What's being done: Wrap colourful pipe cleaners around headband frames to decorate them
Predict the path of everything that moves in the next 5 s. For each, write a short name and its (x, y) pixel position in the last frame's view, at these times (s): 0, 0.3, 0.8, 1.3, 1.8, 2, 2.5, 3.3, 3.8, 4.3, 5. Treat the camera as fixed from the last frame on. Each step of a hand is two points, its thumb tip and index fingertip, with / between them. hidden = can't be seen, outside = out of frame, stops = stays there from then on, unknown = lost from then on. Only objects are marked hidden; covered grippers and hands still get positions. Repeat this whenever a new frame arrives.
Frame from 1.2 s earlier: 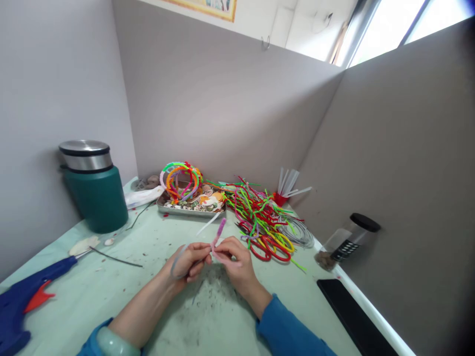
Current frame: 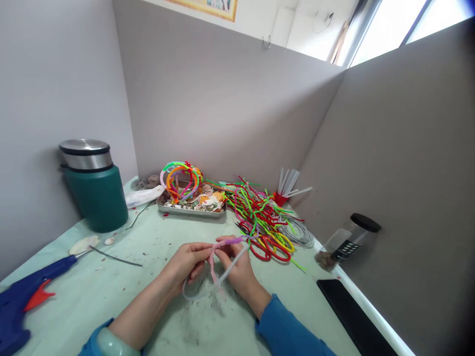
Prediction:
white plastic headband frame: (190, 298) (183, 280) (171, 274) (181, 281) (203, 313) (200, 319) (196, 320) (180, 328) (197, 333) (201, 321) (209, 307)
pink and purple pipe cleaner: (217, 246) (215, 252) (216, 250) (212, 251) (223, 244) (217, 245) (216, 248) (228, 275) (232, 264) (233, 258) (226, 240)
left hand: (216, 249)/(219, 252) (217, 250)/(221, 255) (215, 252)/(219, 254) (218, 250)/(221, 259) (218, 244)/(219, 260) (217, 243)/(216, 257) (214, 245)/(210, 257) (228, 262)/(221, 274) (226, 260)/(225, 267) (225, 252)/(224, 251) (212, 238)/(211, 243)
right hand: (219, 250)/(217, 242) (218, 252)/(216, 246) (217, 253)/(214, 246) (218, 250)/(215, 248) (219, 248)/(216, 245) (219, 248)/(219, 245) (217, 249)/(217, 249) (217, 251)/(216, 253) (228, 240)/(226, 248) (230, 238)/(229, 247) (222, 244)/(220, 246)

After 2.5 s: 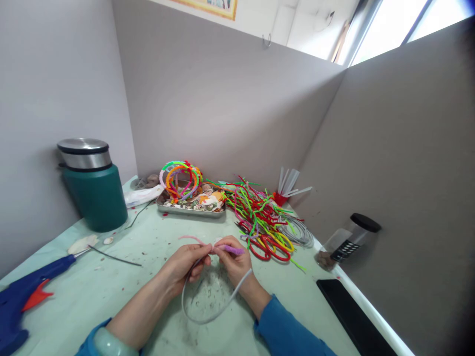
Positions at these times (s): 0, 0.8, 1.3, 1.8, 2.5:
white plastic headband frame: (194, 320) (178, 329) (195, 333) (200, 321) (208, 307)
pink and purple pipe cleaner: (215, 248) (227, 275) (231, 264) (232, 257) (225, 240)
left hand: (214, 245)/(209, 257) (227, 262)/(220, 274) (225, 260)/(225, 266) (224, 252)/(224, 251) (211, 238)/(210, 243)
right hand: (217, 249)/(216, 249) (216, 251)/(215, 253) (227, 239)/(225, 248) (229, 238)/(229, 247) (221, 244)/(220, 246)

